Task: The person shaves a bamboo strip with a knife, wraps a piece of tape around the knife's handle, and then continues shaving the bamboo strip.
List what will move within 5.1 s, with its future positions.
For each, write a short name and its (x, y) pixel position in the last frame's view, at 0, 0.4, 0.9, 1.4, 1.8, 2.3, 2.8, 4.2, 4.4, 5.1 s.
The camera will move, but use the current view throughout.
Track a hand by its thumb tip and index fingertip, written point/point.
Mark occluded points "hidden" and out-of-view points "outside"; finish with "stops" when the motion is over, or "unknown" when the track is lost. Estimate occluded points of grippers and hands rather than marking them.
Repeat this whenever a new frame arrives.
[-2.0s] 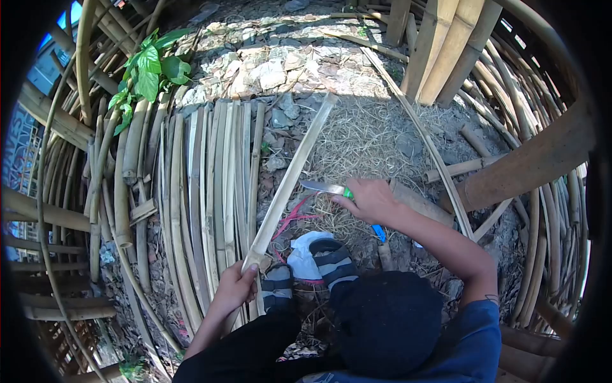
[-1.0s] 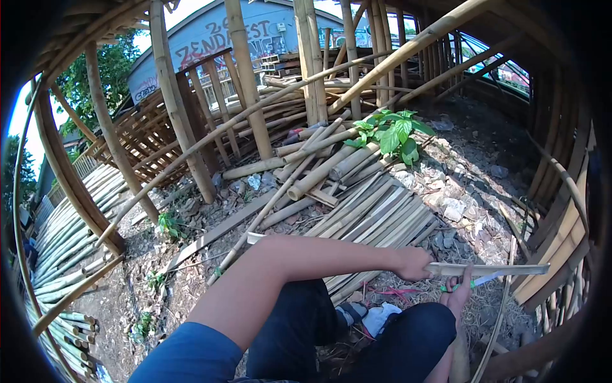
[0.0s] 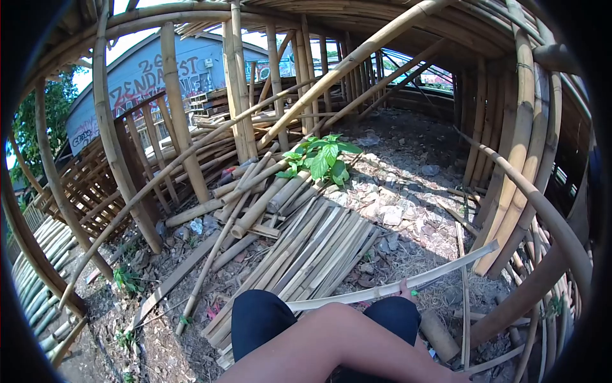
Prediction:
long pale bamboo strip: (383, 278) (390, 264) (381, 242) (375, 245) (379, 247) (379, 246) (379, 251) (381, 253) (376, 253) (376, 253)
steel knife blade: hidden hidden (426, 223) (425, 221) (437, 220) (417, 231) (343, 273) (436, 238) (439, 247) (356, 266)
green knife handle: (419, 279) (422, 264) (404, 243) (406, 238) (421, 237) (393, 260) (360, 283) hidden hidden (370, 275)

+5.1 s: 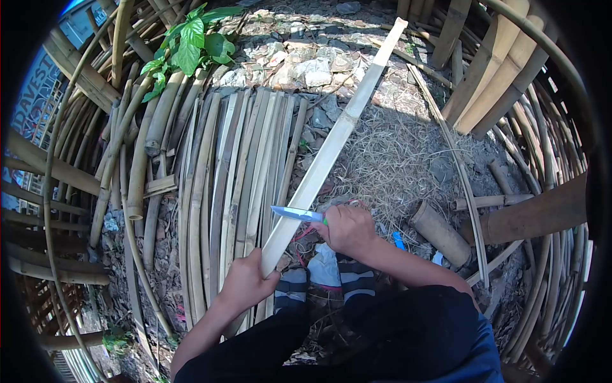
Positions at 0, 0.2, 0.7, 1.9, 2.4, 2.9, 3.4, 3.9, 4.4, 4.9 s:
long pale bamboo strip: (320, 169) (328, 169) (338, 168) (325, 182) (321, 175) (325, 181) (294, 179) (278, 182) (288, 198) (288, 198)
steel knife blade: (295, 214) (324, 174) (366, 131) (347, 166) (298, 221) (291, 240) (296, 240) (296, 237) (286, 250) (284, 244)
green knife handle: (327, 221) (351, 188) hidden (375, 180) (329, 230) (324, 245) (328, 244) (325, 252) (313, 263) (314, 258)
left hand: (276, 273)/(260, 266) (276, 279)/(259, 274) (276, 287)/(259, 280) (274, 286)/(268, 280) (276, 284)/(274, 278) (279, 281)/(275, 276) (270, 263)/(263, 262) (270, 247)/(258, 239) (290, 243)/(289, 252) (284, 236)/(285, 248)
right hand: (314, 223)/(335, 220) (338, 194)/(357, 194) (389, 150)/(401, 156) (360, 179)/(375, 185) (314, 238)/(333, 233) (307, 250)/(329, 241) (311, 253)/(330, 239) (309, 264)/(326, 254) (300, 277)/(319, 262) (300, 269)/(319, 258)

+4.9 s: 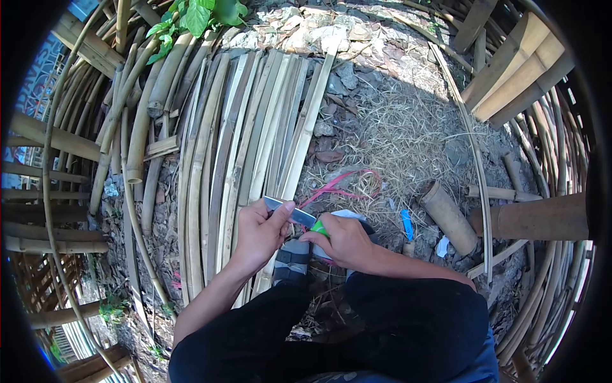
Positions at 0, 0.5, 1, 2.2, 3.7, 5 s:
steel knife blade: (289, 211) (261, 212) (271, 223) (283, 224) (284, 223) (300, 228)
green knife handle: (321, 229) (335, 235) (342, 256) (339, 266) (346, 258) (388, 213)
white plastic bag: (344, 215) (344, 215) (344, 215) (344, 215) (344, 215) (328, 244)
left hand: (290, 202)/(290, 216) (254, 194)/(261, 207) (262, 205)/(272, 217) (284, 211)/(287, 224) (283, 211)/(287, 230) (300, 212)/(305, 222)
right hand: (304, 240)/(326, 229) (314, 247)/(333, 230) (321, 274)/(334, 246) (314, 256)/(320, 240) (319, 255)/(323, 238) (326, 228)/(326, 219)

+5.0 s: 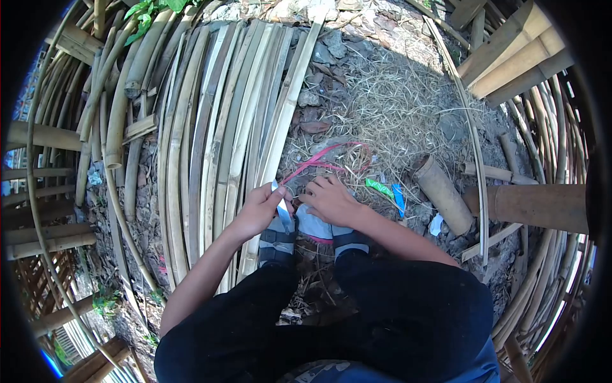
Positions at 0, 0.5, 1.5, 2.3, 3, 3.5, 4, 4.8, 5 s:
steel knife blade: (282, 205) (274, 201) (261, 194) (274, 203) (275, 203) (258, 187) (270, 189) (287, 178) (288, 172)
small white plastic strip: hidden hidden (288, 202) (291, 209) (294, 215) (282, 217) (279, 216) (288, 211) (287, 206)
left hand: (282, 187)/(288, 198) (309, 214)/(297, 213) (269, 202)/(262, 206) (290, 213)/(285, 222) (294, 217)/(290, 219) (250, 164)/(267, 171) (259, 163)/(283, 169) (288, 200)/(281, 208) (287, 196)/(286, 201)
right hand: (311, 204)/(311, 194) (313, 207)/(316, 202) (315, 219)/(320, 212) (298, 204)/(295, 201) (295, 222)/(286, 203) (289, 222)/(289, 217) (283, 222)/(284, 218) (291, 217)/(294, 217) (290, 215)/(293, 216)

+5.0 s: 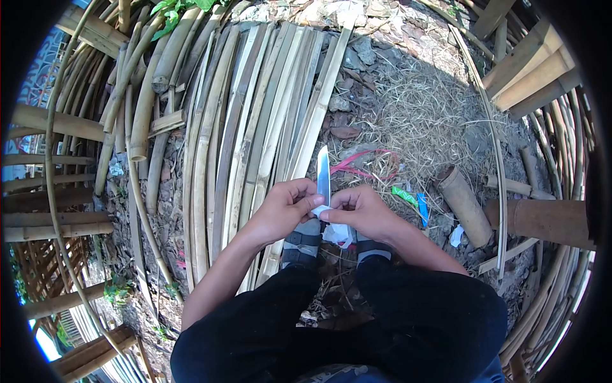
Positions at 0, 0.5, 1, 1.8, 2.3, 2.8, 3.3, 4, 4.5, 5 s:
steel knife blade: (323, 176) (331, 171) (338, 162) (323, 164) (326, 183) (340, 162) (329, 166) (312, 177) (321, 200) (318, 177)
small white plastic strip: (320, 210) (328, 204) (332, 192) (324, 202) (327, 204) (329, 194) (331, 204) (325, 217) (322, 225) (320, 216)
left hand: (321, 199)/(319, 204) (322, 200)/(321, 200) (321, 198)/(320, 192) (321, 193)/(324, 198) (325, 198)/(324, 190) (325, 198)/(328, 199) (330, 206)/(331, 212) (318, 187)/(319, 195) (321, 184)/(330, 200) (323, 196)/(325, 197)
right hand: (322, 218)/(325, 219) (327, 209)/(329, 212) (331, 197)/(336, 202) (329, 202)/(329, 203) (329, 202)/(327, 197) (335, 195)/(333, 193) (331, 205)/(327, 201) (325, 212)/(324, 212) (320, 217)/(315, 216) (324, 218)/(321, 217)

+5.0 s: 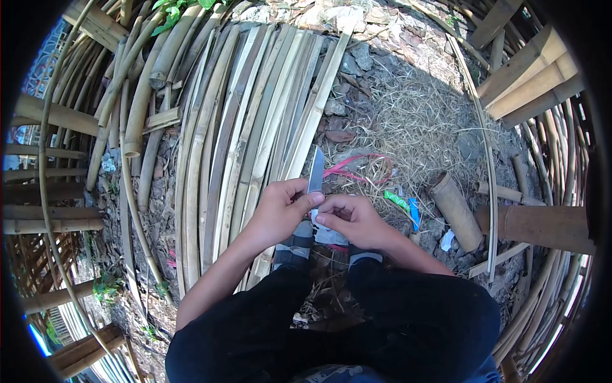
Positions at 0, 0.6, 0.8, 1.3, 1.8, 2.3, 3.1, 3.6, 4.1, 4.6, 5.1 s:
steel knife blade: (316, 178) (314, 177) (315, 179) (318, 189) (319, 172) (318, 175) (300, 172) (298, 173) (297, 177) (302, 181) (307, 172)
small white plastic strip: (316, 217) (317, 217) (317, 218) (323, 223) (324, 212) (325, 210) (309, 213) (321, 208) (321, 210) (322, 199) (327, 204)
left hand: (319, 197)/(321, 198) (316, 197)/(318, 193) (319, 196)/(322, 200) (317, 187)/(325, 200) (320, 201)/(318, 201) (316, 198)/(315, 204) (311, 200)/(313, 202) (315, 194)/(314, 195) (319, 201)/(318, 202) (329, 208)/(328, 192) (323, 198)/(327, 198)
right hand: (319, 219)/(316, 218) (320, 214)/(320, 215) (319, 213)/(319, 217) (322, 214)/(315, 217) (326, 204)/(320, 206) (323, 209)/(321, 213) (333, 203)/(329, 209) (320, 217)/(325, 208) (327, 204)/(320, 215) (329, 202)/(324, 209) (333, 199)/(326, 207)

